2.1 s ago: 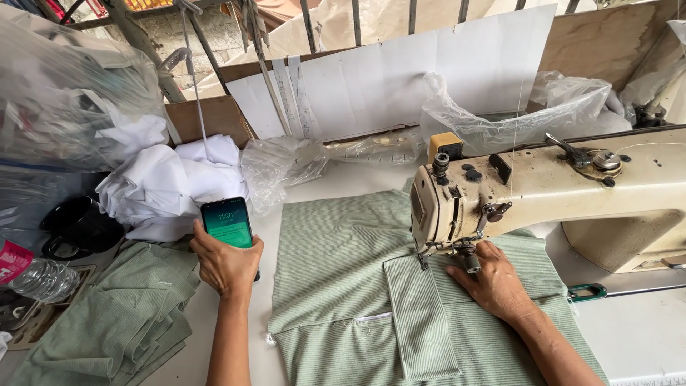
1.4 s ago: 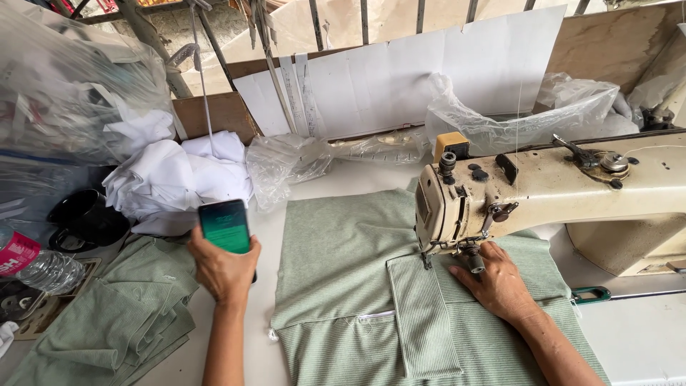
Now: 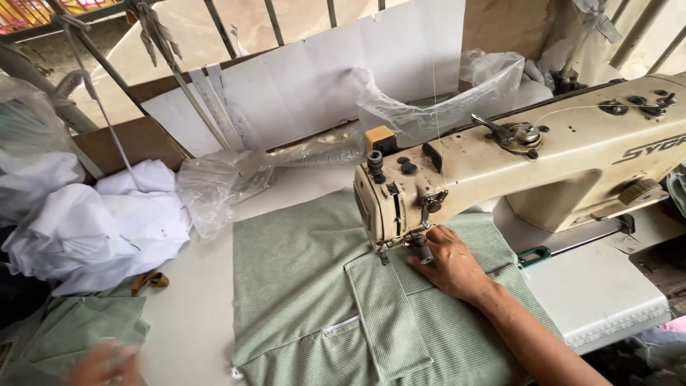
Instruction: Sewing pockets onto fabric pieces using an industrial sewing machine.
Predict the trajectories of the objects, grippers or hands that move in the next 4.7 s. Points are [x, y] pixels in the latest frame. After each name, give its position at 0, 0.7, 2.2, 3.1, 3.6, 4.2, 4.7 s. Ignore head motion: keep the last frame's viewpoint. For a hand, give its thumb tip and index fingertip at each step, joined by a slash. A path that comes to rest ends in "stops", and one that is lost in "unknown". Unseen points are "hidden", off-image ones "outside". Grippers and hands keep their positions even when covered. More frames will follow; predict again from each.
large green ribbed fabric panel with flap: [370, 295] [368, 295] [373, 284] [362, 277] [363, 277] [362, 282] [363, 286]
left hand: [170, 352]/[172, 327] [395, 335]/[402, 304] [383, 307]/[395, 289] [376, 278]/[380, 263] [373, 277]/[378, 264] [385, 300]/[376, 276] [395, 303]/[352, 277]
right hand: [409, 261]/[429, 258] [420, 322]/[406, 291] [417, 295]/[400, 284] [411, 258]/[393, 253] [419, 247]/[435, 262] [438, 244]/[435, 244] [480, 256]/[471, 239]

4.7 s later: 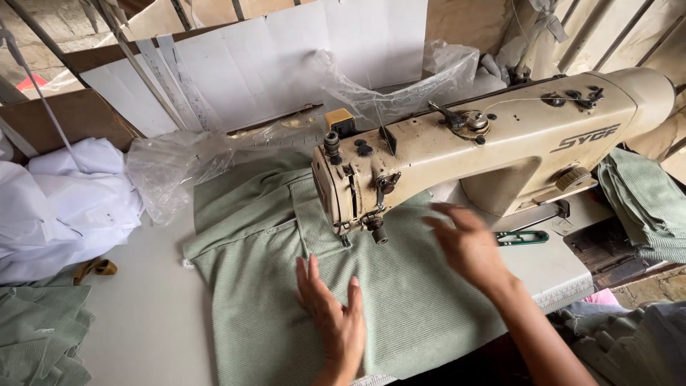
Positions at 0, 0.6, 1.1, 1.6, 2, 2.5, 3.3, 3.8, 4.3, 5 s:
large green ribbed fabric panel with flap: [322, 268] [312, 264] [299, 263] [309, 276] [300, 282] [306, 276] [302, 272] stops
green pleated pocket piece: hidden hidden hidden hidden hidden outside [214, 355] [231, 354] [342, 346] [327, 326]
left hand: [352, 283]/[310, 259] [332, 260]/[318, 233] [298, 266]/[285, 229] [289, 306]/[278, 260] [232, 315]/[219, 282] outside [277, 338]/[270, 325] [208, 316]/[198, 314] [286, 336]/[280, 329] [284, 309]/[275, 308]
right hand: [434, 238]/[426, 221] [410, 246]/[423, 214] [373, 246]/[373, 233] [353, 294]/[359, 241] [362, 304]/[362, 258] [358, 305]/[361, 257] [361, 307]/[355, 298] [264, 313]/[272, 303] [371, 296]/[372, 283] [364, 269]/[363, 253]

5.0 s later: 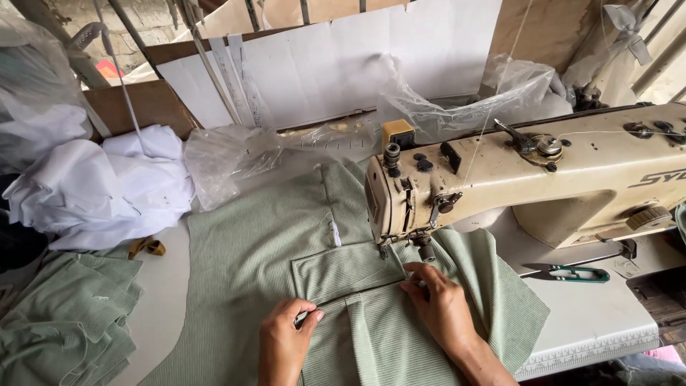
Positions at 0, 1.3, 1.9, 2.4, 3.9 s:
large green ribbed fabric panel with flap: [341, 277] [341, 277] [341, 277] [341, 277] [334, 261]
green pleated pocket piece: [362, 338] [361, 336] [362, 324] [362, 321] [345, 306]
left hand: [320, 314]/[312, 311] [405, 294]/[403, 284] [407, 290]/[404, 276] [401, 299]/[411, 283] [389, 285]/[389, 263]
right hand: [405, 286]/[406, 268] [404, 309]/[409, 294] [422, 319]/[429, 282] [423, 324]/[422, 321] [429, 255]/[438, 267]

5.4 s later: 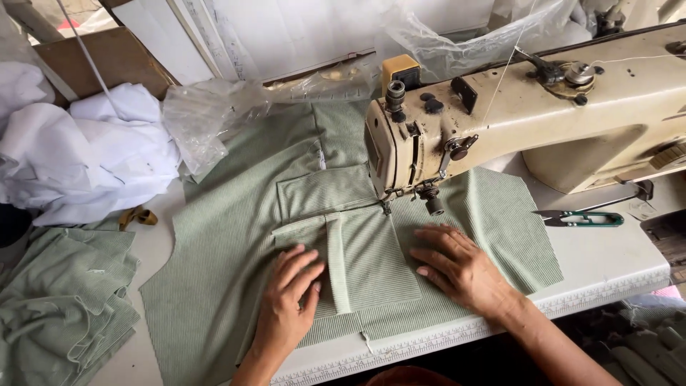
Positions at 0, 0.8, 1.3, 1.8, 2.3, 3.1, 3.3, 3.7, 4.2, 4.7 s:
large green ribbed fabric panel with flap: [332, 236] [325, 233] [325, 233] [325, 233] [325, 233] [325, 233] [328, 227] [323, 205] stops
green pleated pocket piece: [343, 263] [340, 266] [342, 265] [343, 261] [340, 264] [341, 261] [343, 257] [337, 226] stops
left hand: [317, 280]/[322, 263] [329, 298]/[322, 298] [361, 235]/[365, 226] [364, 240]/[370, 233] [380, 257]/[383, 239] [391, 271]/[390, 241] [392, 274]/[396, 245] [381, 248]/[392, 219] [403, 262]/[380, 223] [402, 262]/[378, 223]
right hand: [417, 273]/[412, 250] [406, 278]/[417, 276] [391, 287]/[417, 284] [390, 278]/[411, 278] [400, 275]/[412, 285] [402, 284]/[421, 285] [409, 288]/[406, 277] [415, 258]/[397, 244] [391, 246]/[394, 233] [388, 234]/[385, 221]

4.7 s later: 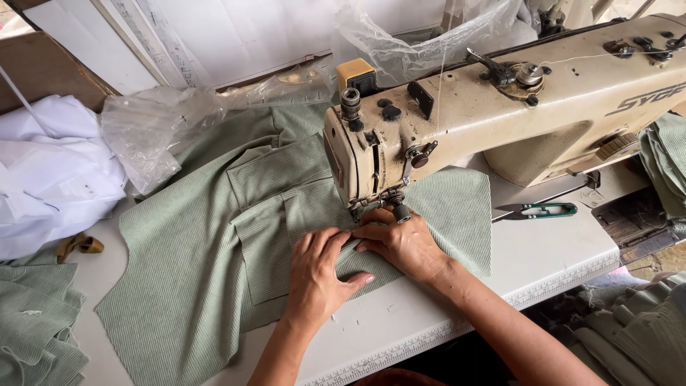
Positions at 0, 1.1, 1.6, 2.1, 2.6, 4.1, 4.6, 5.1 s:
large green ribbed fabric panel with flap: [285, 220] [286, 220] [284, 219] [281, 213] [278, 209] [257, 288] [266, 280] [266, 280]
green pleated pocket piece: [300, 240] [303, 237] [300, 237] [300, 228] [296, 215] [340, 293] [340, 300] [351, 295]
left hand: [373, 273]/[346, 235] [352, 246]/[354, 246] [347, 249]/[355, 247] [336, 251]/[353, 238] [327, 236]/[345, 227] [283, 299]/[282, 264] [316, 293]/[325, 264] [361, 268]/[347, 265]
right hand: [357, 245]/[354, 231] [375, 253]/[368, 239] [373, 244]/[366, 238] [378, 259]/[362, 240] [378, 233]/[360, 224] [355, 384]/[352, 350] [395, 318]/[384, 305] [382, 261]/[381, 253]

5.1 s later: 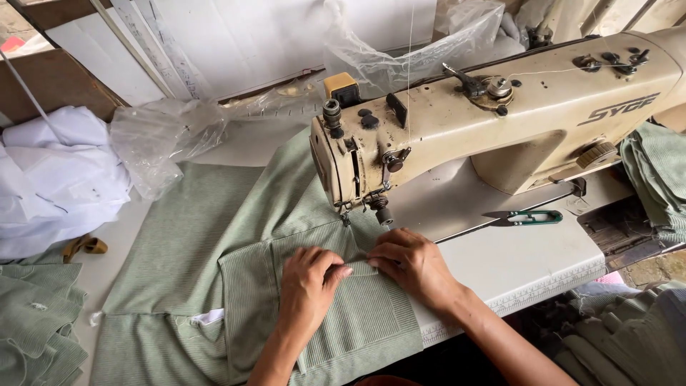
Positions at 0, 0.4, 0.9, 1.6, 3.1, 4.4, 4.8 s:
left hand: [351, 269]/[338, 267] [345, 267]/[336, 270] [353, 272]/[341, 272] [353, 272]/[333, 271] [371, 304]/[353, 268] [343, 260]/[335, 248] [339, 257]/[340, 248]
right hand: [369, 262]/[369, 254] [368, 257]/[373, 255] [370, 271]/[376, 259] [371, 266]/[381, 263] [387, 259]/[362, 256] [349, 247]/[347, 238] [353, 245]/[342, 228]

